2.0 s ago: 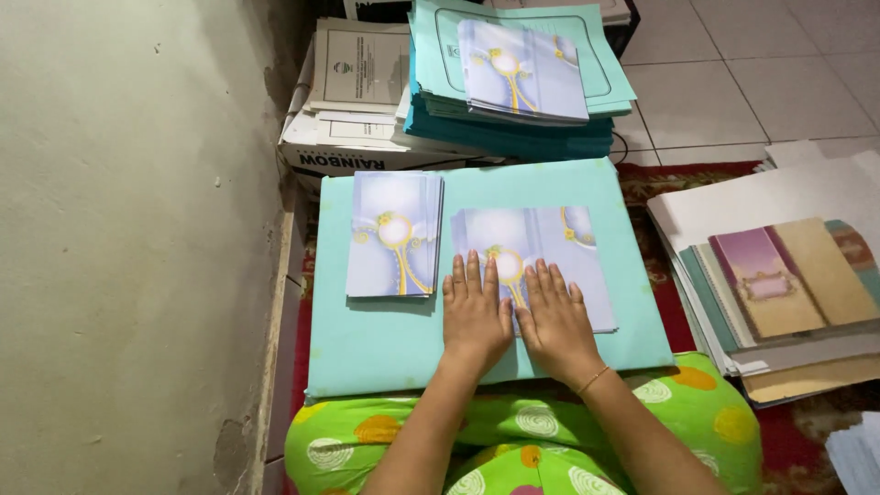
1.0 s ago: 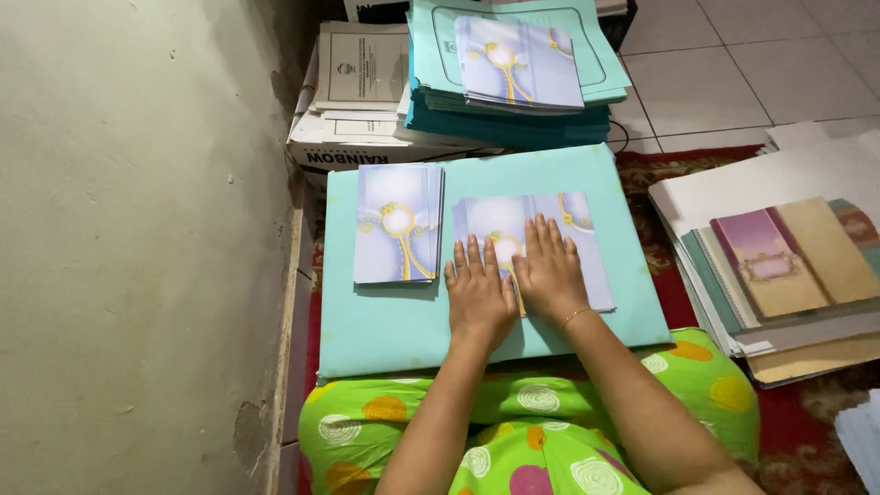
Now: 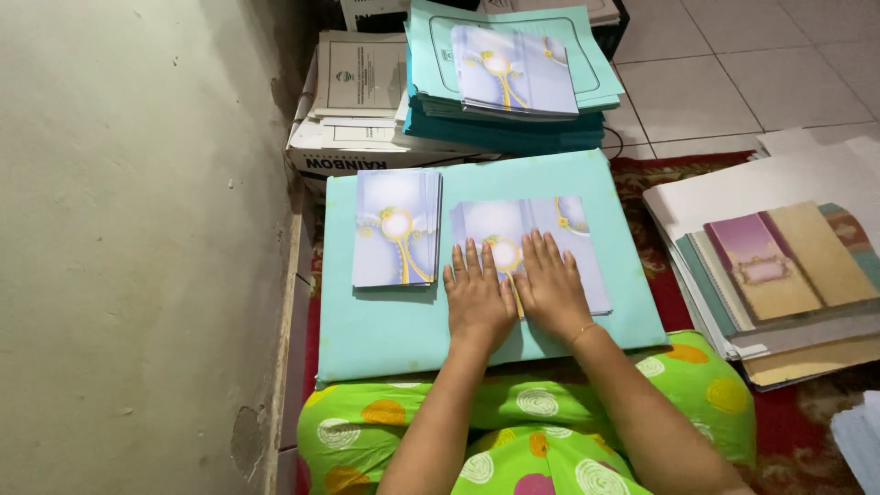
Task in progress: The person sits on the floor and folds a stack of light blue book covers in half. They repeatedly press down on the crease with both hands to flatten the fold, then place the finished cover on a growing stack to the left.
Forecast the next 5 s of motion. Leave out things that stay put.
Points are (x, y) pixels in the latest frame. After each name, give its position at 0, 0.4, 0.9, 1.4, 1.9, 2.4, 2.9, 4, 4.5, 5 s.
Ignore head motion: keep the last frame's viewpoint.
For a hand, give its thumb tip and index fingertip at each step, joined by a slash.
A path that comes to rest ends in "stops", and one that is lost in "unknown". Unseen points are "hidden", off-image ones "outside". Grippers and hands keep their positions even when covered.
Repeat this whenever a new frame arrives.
left hand: (507, 282)/(485, 247) (506, 281)/(484, 246) (506, 283)/(484, 247) (505, 281)/(485, 246) (507, 280)/(485, 246) (506, 281)/(484, 246) (506, 280)/(484, 245) (514, 280)/(484, 244) (549, 220)/(532, 189) (548, 244)/(534, 207)
right hand: (515, 275)/(524, 239) (499, 232)/(508, 201) (502, 228)/(511, 199) (549, 328)/(560, 289) (502, 224)/(513, 194) (511, 262)/(519, 229) (515, 283)/(521, 248) (562, 235)/(575, 203) (558, 245)/(564, 215) (561, 245)/(562, 216)

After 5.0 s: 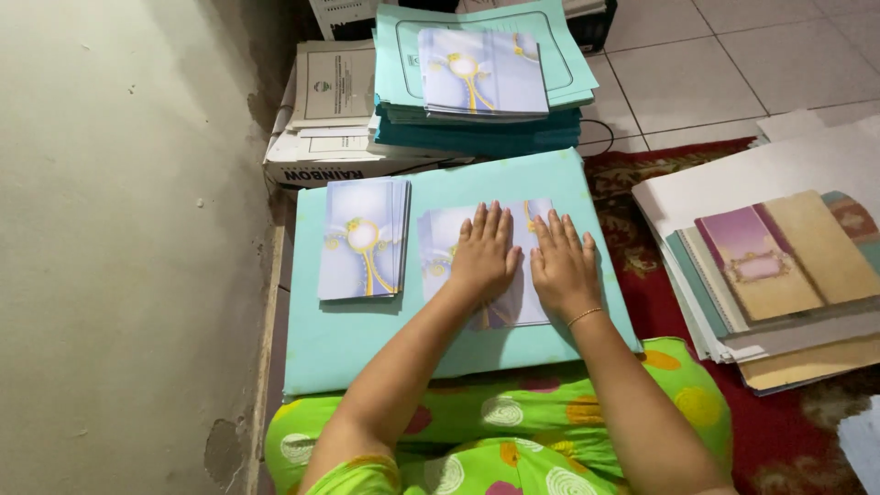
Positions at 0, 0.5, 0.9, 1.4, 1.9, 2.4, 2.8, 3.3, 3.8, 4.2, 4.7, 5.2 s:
left hand: (520, 250)/(507, 212) (529, 280)/(516, 237) (534, 319)/(516, 273) (505, 321)/(475, 282) (526, 313)/(508, 270) (522, 290)/(504, 250) (522, 251)/(511, 215) (470, 334)/(436, 297) (522, 255)/(502, 219) (529, 323)/(513, 278) (527, 313)/(510, 271) (526, 304)/(514, 265)

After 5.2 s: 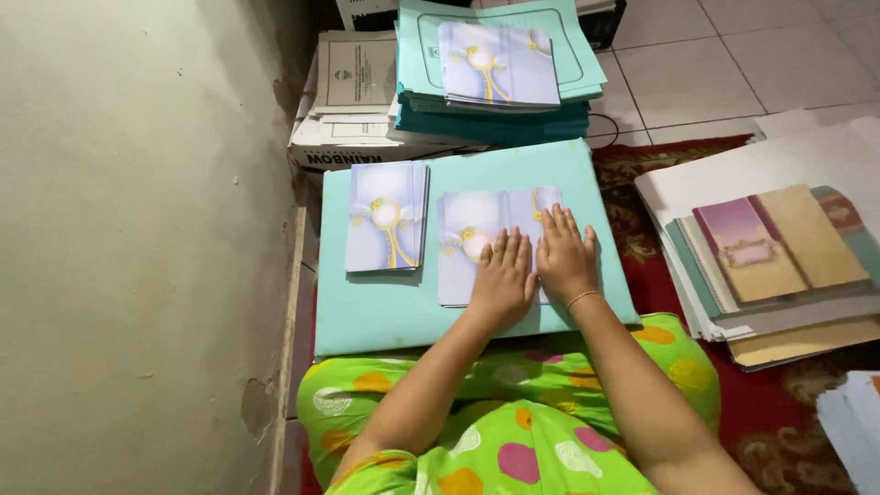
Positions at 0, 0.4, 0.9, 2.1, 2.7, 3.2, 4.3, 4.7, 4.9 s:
folded light blue book cover with gold ornament: (384, 217) (384, 217) (384, 217) (379, 227) (371, 246) (371, 237) (371, 225) stops
left hand: (536, 275)/(526, 239) (482, 286)/(449, 254) (504, 296)/(502, 265) (373, 268)/(325, 254) (354, 287)/(339, 276) (354, 270)/(347, 261) (488, 282)/(467, 255) (491, 270)/(468, 236) (492, 270)/(469, 235)
right hand: (541, 241)/(543, 212) (515, 258)/(521, 233) (508, 283)/(505, 254) (516, 277)/(529, 247) (485, 296)/(480, 275) (459, 280)/(444, 268) (552, 277)/(568, 245) (533, 275)/(527, 249) (491, 245)/(497, 216)

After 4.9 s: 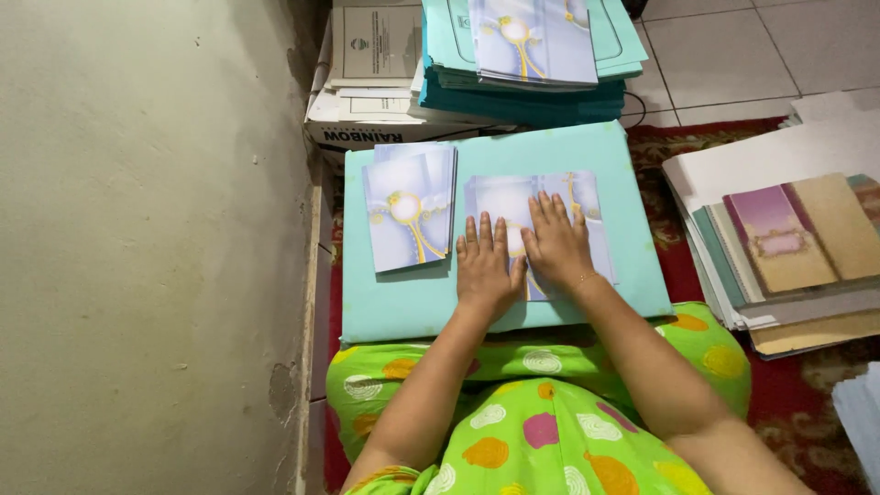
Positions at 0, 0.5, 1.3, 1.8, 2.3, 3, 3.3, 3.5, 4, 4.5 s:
right hand: (523, 231)/(529, 201) (530, 272)/(539, 236) (518, 205)/(533, 174) (581, 283)/(605, 253) (523, 211)/(535, 180) (526, 242)/(538, 210) (525, 242)/(537, 207) (520, 209)/(536, 178) (581, 281)/(600, 248) (519, 205)/(530, 174)

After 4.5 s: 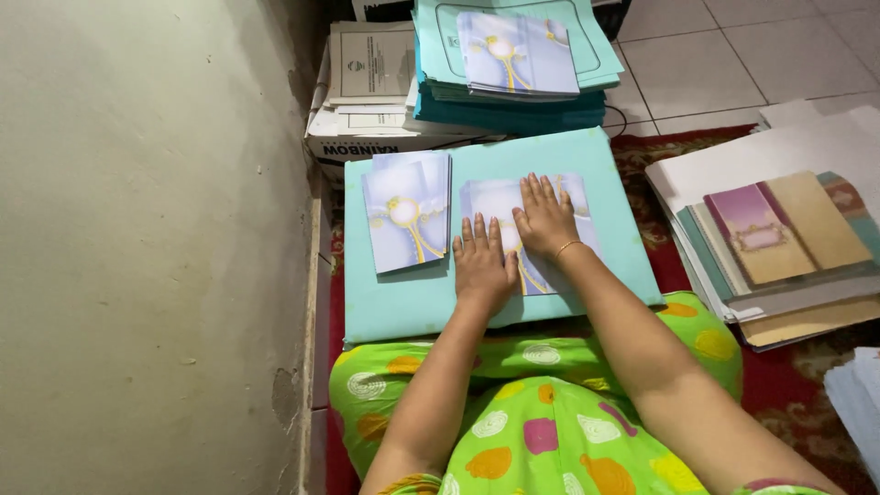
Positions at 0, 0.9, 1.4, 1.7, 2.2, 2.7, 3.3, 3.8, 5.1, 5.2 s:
left hand: (515, 254)/(494, 221) (514, 254)/(493, 221) (514, 253)/(493, 219) (515, 252)/(494, 218) (515, 252)/(495, 220) (555, 209)/(538, 177) (546, 212)/(534, 181) (554, 222)/(538, 188) (565, 289)/(557, 249) (563, 300)/(558, 257)
right hand: (514, 210)/(522, 181) (522, 262)/(525, 230) (521, 259)/(527, 227) (572, 272)/(583, 243) (564, 233)/(579, 206) stops

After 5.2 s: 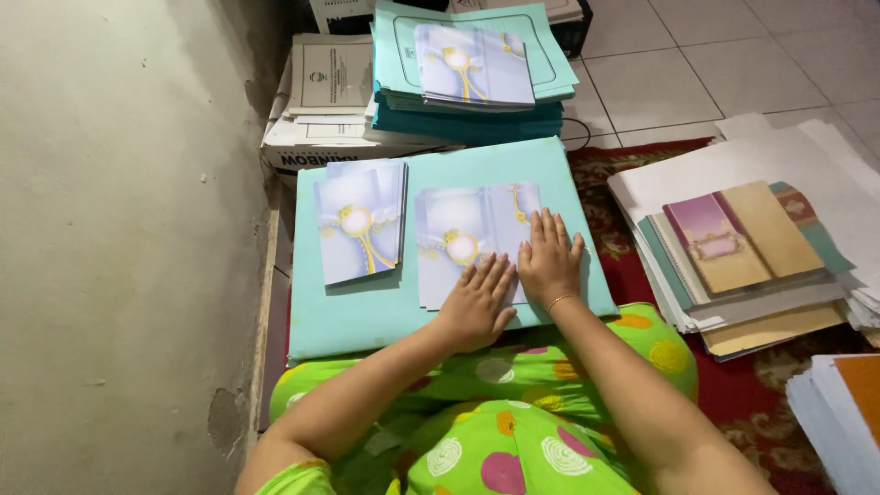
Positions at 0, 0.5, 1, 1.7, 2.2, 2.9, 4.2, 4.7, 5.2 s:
left hand: (516, 311)/(513, 268) (521, 299)/(512, 256) (515, 253)/(499, 217) (508, 281)/(492, 245) (514, 302)/(513, 263) (519, 275)/(509, 232) (468, 279)/(435, 246) (469, 282)/(438, 246) (460, 284)/(448, 256)
right hand: (523, 245)/(533, 216) (524, 246)/(533, 217) (525, 246)/(533, 216) (523, 245)/(532, 216) (523, 247)/(533, 218) (524, 247)/(533, 217) (491, 268)/(504, 238) (487, 269)/(506, 237) (481, 274)/(498, 239)

